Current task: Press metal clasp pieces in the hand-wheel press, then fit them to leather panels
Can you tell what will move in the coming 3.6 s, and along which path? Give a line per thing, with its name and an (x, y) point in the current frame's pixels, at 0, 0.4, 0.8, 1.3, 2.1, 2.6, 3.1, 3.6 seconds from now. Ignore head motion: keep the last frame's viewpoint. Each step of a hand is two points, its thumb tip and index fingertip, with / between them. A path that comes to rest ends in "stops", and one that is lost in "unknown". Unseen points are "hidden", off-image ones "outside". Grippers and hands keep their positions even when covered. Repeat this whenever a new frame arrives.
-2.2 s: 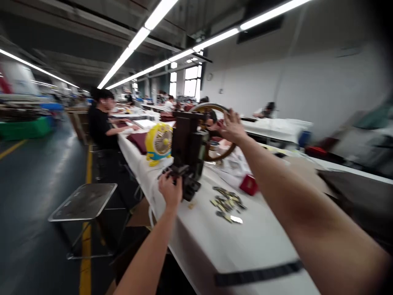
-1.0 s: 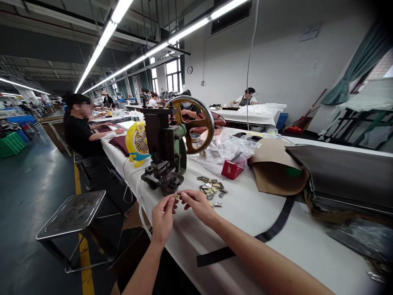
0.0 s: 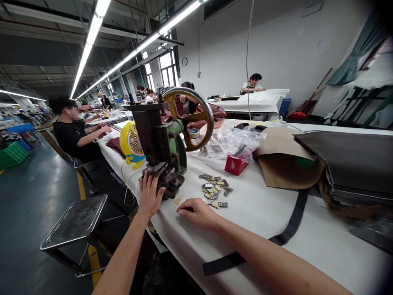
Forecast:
small metal clasp piece: (156, 173) (155, 174) (156, 172) (155, 175) (133, 215) hidden hidden hidden
left hand: (163, 186)/(159, 173) (160, 187)/(153, 176) (160, 187)/(155, 177) (160, 183)/(155, 177) (136, 218)/(136, 221) (203, 205)/(198, 196) (201, 199)/(197, 192) (189, 196)/(191, 199)
right hand: (180, 211)/(176, 214) (185, 164)/(181, 161) (205, 113)/(206, 109) unknown

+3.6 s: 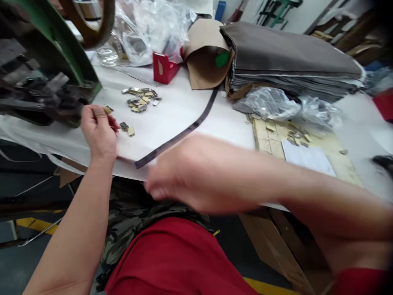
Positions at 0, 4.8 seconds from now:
small metal clasp piece: (107, 111) (128, 121)
left hand: (98, 104)/(109, 111) (126, 118)/(131, 120)

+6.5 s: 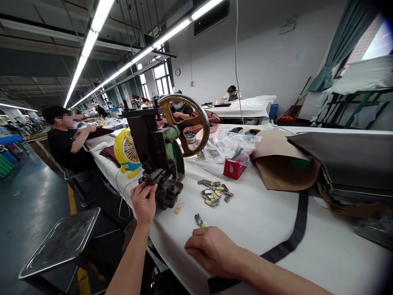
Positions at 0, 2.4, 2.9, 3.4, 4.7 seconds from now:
small metal clasp piece: (154, 182) hidden (152, 179) (143, 192) (148, 188)
left hand: (155, 185)/(154, 185) (156, 187)/(152, 183) (152, 183)/(155, 185) (140, 198)/(144, 199) (148, 189)/(149, 187)

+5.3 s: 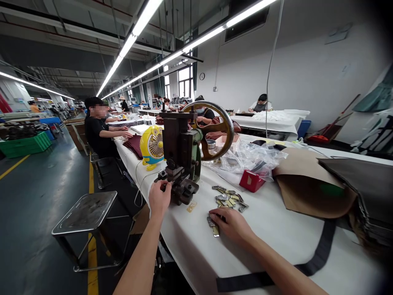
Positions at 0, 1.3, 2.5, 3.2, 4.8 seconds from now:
small metal clasp piece: (213, 226) (220, 211) (211, 217) (174, 186) (170, 180)
left hand: (169, 182)/(168, 183) (233, 221)/(222, 205) (217, 222)/(210, 216) (176, 195)/(176, 188) (174, 190)/(168, 177)
right hand: (213, 214)/(209, 215) (221, 206)/(220, 207) (222, 203)/(221, 200) (207, 219)/(203, 226) (206, 219)/(201, 222)

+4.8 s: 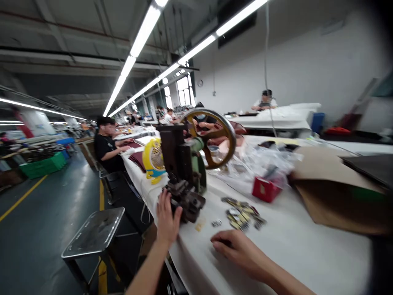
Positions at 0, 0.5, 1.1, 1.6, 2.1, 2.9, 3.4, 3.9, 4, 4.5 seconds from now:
small metal clasp piece: (173, 194) (174, 194) (174, 193) (161, 221) hidden hidden hidden hidden hidden hidden
small metal clasp piece: hidden hidden hidden hidden (232, 212) (220, 224) (216, 230) (172, 197) (173, 194) (175, 190)
left hand: (178, 206)/(172, 191) (179, 207)/(171, 194) (176, 194)/(175, 196) (159, 223)/(160, 227) (220, 232)/(215, 216) (220, 226)/(220, 224) (220, 238)/(224, 228) (173, 202)/(172, 197) (173, 200)/(173, 196) (178, 197)/(179, 194)

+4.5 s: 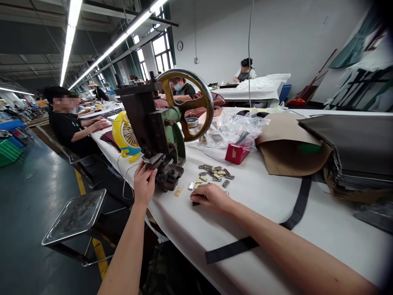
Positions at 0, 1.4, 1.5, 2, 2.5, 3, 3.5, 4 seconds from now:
small metal clasp piece: (152, 165) (153, 165) (153, 166) (143, 177) hidden hidden hidden hidden
small metal clasp piece: hidden hidden hidden (186, 170) (188, 180) (151, 171) (153, 164) (153, 162)
left hand: (155, 171)/(157, 168) (158, 169)/(154, 170) (159, 167)/(156, 171) (145, 178)/(147, 179) (168, 209)/(164, 197) (152, 180)/(153, 173) (158, 173)/(158, 167) (169, 183)/(155, 165)
right hand: (193, 198)/(191, 201) (193, 90)/(196, 78) (187, 93)/(189, 74) (191, 179)/(183, 172) (186, 187)/(184, 184) (182, 193)/(178, 193) (180, 198)/(178, 199) (181, 199)/(178, 200)

